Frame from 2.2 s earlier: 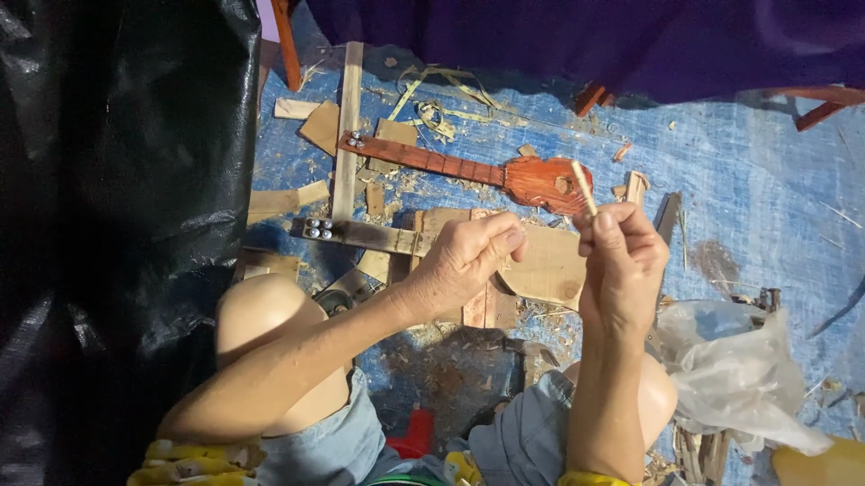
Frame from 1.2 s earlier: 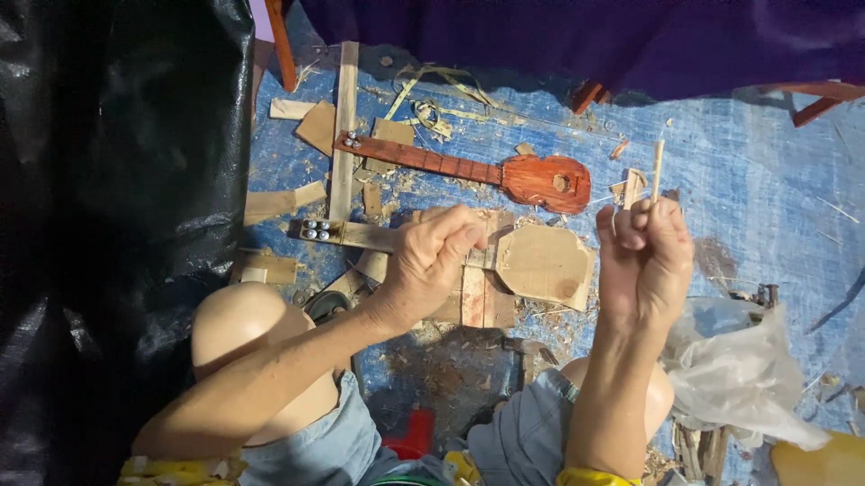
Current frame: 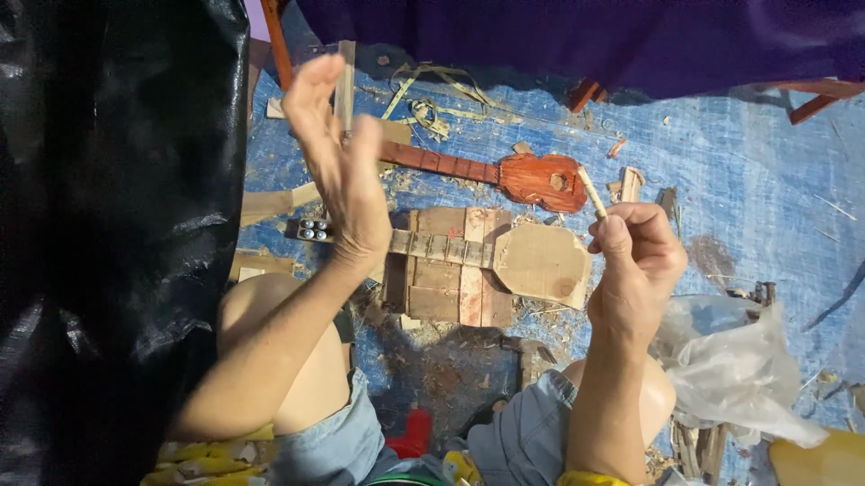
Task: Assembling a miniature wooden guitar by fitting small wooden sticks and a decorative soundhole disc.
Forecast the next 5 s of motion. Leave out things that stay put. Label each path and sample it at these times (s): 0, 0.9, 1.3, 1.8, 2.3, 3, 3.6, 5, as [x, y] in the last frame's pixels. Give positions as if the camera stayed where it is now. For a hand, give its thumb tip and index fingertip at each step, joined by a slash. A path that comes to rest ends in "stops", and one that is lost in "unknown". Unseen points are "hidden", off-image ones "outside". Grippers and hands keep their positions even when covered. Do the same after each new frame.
small pale wooden stick: [592, 193] [578, 190] [556, 211] [565, 255] [578, 252] [557, 218] [566, 206] [578, 224]
left hand: [377, 127]/[333, 61] [547, 227]/[544, 206] [537, 193]/[543, 186] [547, 211]/[553, 215] [553, 209]/[561, 209] [539, 189]/[535, 193] [542, 218]/[543, 212] [522, 186]/[535, 177]
right hand: [608, 221]/[613, 217] [589, 213]/[597, 204] [553, 231]/[588, 192] [620, 224]/[596, 222] [572, 218]/[562, 243] [578, 236]/[573, 232] [603, 229]/[593, 225] [607, 234]/[604, 240]

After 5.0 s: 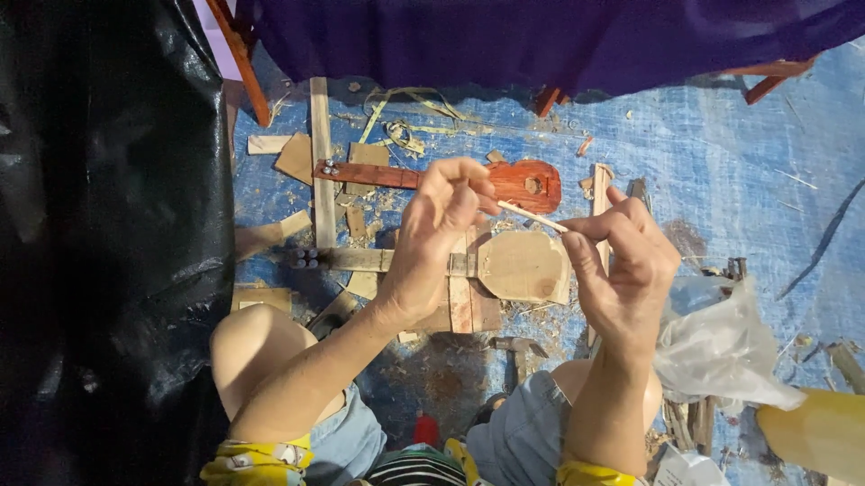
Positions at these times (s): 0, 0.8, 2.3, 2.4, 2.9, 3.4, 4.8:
small pale wooden stick: [532, 216] [521, 227] [521, 236] [524, 236] [522, 225] [552, 209] [570, 200]
left hand: [473, 189]/[490, 178] [507, 231]/[508, 218] [518, 268]/[522, 255] [519, 263]/[522, 255] [522, 264]/[525, 254] [522, 243]/[537, 260] [516, 264]/[517, 279]
right hand: [562, 222]/[562, 228] [552, 239]/[552, 243] [543, 260]/[552, 254] [543, 252]/[547, 253] [547, 242]/[550, 251] [578, 233]/[581, 242] [582, 219]/[596, 210]

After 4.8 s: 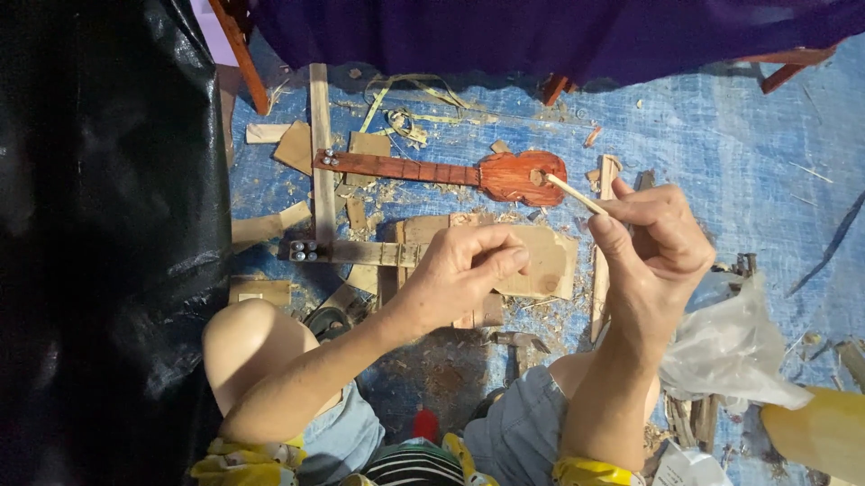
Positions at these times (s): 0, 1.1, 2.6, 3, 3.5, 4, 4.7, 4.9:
small pale wooden stick: [577, 196] [512, 220] [509, 221] [513, 235] [539, 232] [523, 234] stops
left hand: [520, 261]/[520, 276] [514, 242]/[522, 225] [514, 244]/[521, 231] [510, 256]/[514, 247] [487, 247]/[499, 187] [549, 264]/[546, 207] [518, 252]/[530, 243] [523, 255]/[535, 250]
right hand: [588, 216]/[603, 206] [544, 233]/[555, 242] [537, 239]/[544, 234] [531, 258]/[543, 256] [553, 260]/[563, 249] [543, 263]/[550, 244] [537, 259]/[548, 245] [536, 257]/[550, 246]

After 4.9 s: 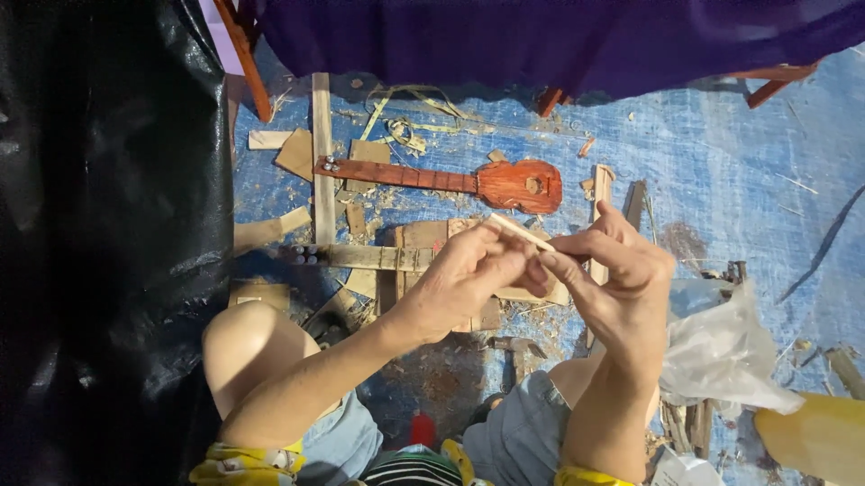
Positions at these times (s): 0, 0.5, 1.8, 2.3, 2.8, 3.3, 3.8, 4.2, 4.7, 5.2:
small pale wooden stick: [522, 234] [506, 236] [517, 188] [542, 163] [563, 159] [636, 163] [621, 207] [614, 229] [626, 240] [627, 226]
thin clear fishing line: hidden hidden [522, 221] [498, 220] [450, 251] [490, 221] [526, 193] [527, 184] [522, 180] [481, 131]
left hand: [523, 258]/[535, 254] [520, 258]/[529, 256] [489, 236]/[509, 255] [466, 248]/[479, 268] [405, 276]/[420, 294] [353, 232]/[359, 252] [432, 149]/[445, 174] [429, 118]/[444, 136] [411, 109]/[425, 124] [370, 71]/[390, 77]
right hand: [536, 261]/[550, 250] [529, 262]/[538, 247] [539, 199]/[547, 204] [552, 174]/[559, 182] [573, 170]/[577, 182] [644, 185]/[643, 191] [625, 218]/[621, 224] [617, 243]/[616, 241] [632, 251]/[631, 257] [633, 237]/[637, 245]

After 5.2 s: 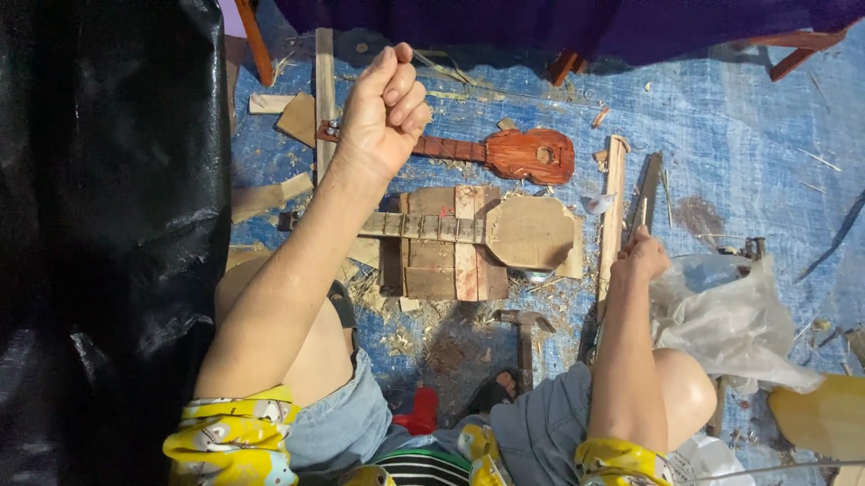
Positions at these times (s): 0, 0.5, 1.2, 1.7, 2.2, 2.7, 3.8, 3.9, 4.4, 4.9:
small pale wooden stick: [643, 213] [638, 239] [655, 273] [667, 284] [665, 283] [571, 196] [528, 217] stops
curved billhook knife with long handle: hidden hidden hidden hidden hidden hidden [600, 361] [600, 361] [601, 349] [629, 305]
thin clear fishing line: [493, 115] [490, 120] [491, 139] [493, 142] [491, 144] [468, 136] hidden hidden hidden hidden
left hand: [385, 48]/[405, 54] [381, 50]/[400, 56] [383, 59]/[402, 66] [385, 61]/[404, 68] [380, 64]/[401, 66] [402, 71]/[419, 79] [403, 85]/[419, 96] [399, 85]/[416, 95] [408, 85]/[422, 94] [383, 59]/[398, 62]
right hand: [643, 227]/[647, 235] [640, 253]/[641, 257] [660, 291]/[652, 296] [666, 301]/[664, 310] [653, 319]/[652, 315] [577, 215]/[574, 213] [652, 296]/[654, 302] [645, 313]/[643, 319] [595, 337]/[609, 353] [650, 271]/[622, 271]

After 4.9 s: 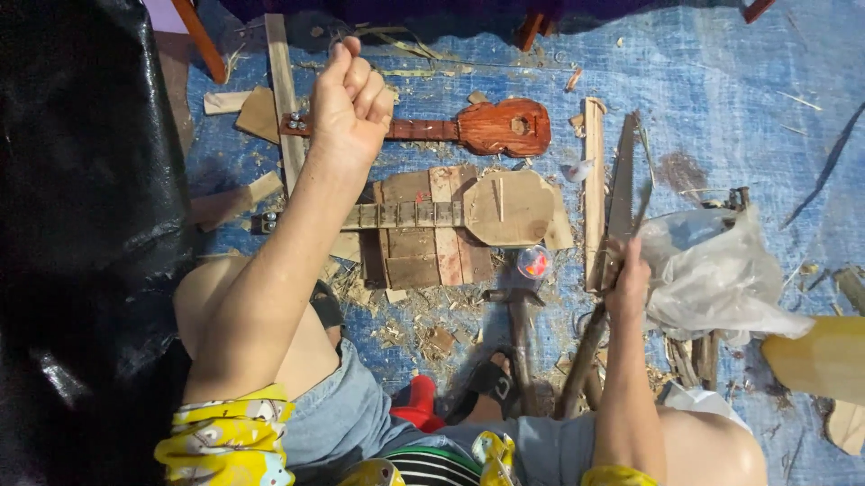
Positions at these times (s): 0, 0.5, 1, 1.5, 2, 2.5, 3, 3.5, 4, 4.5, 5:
curved billhook knife with long handle: [616, 277] [550, 215] [478, 216] [482, 217] [487, 213] [489, 212] [474, 220] [531, 201] [478, 213] [478, 216] [473, 220]
thin clear fishing line: hidden hidden hidden hidden hidden hidden [400, 108] [387, 88] [430, 128] [441, 112] [451, 121]
left hand: [334, 41]/[350, 43] [312, 29]/[325, 25] [332, 41]/[352, 42] [360, 65]/[377, 65] [369, 69]/[386, 71] [371, 65]/[394, 69] [332, 51]/[350, 47] [300, 40]/[323, 36] [348, 57]/[368, 57] [368, 59]/[394, 64] [430, 99]/[443, 117]
right hand: [636, 240]/[608, 242] [627, 162]/[548, 170] [508, 167]/[439, 163] [512, 167]/[480, 141] [520, 165]/[486, 127] [525, 161]/[467, 152] [501, 178]/[430, 174] [561, 169]/[504, 170] [511, 178]/[443, 139] [486, 179]/[481, 122] [476, 174]/[473, 136]

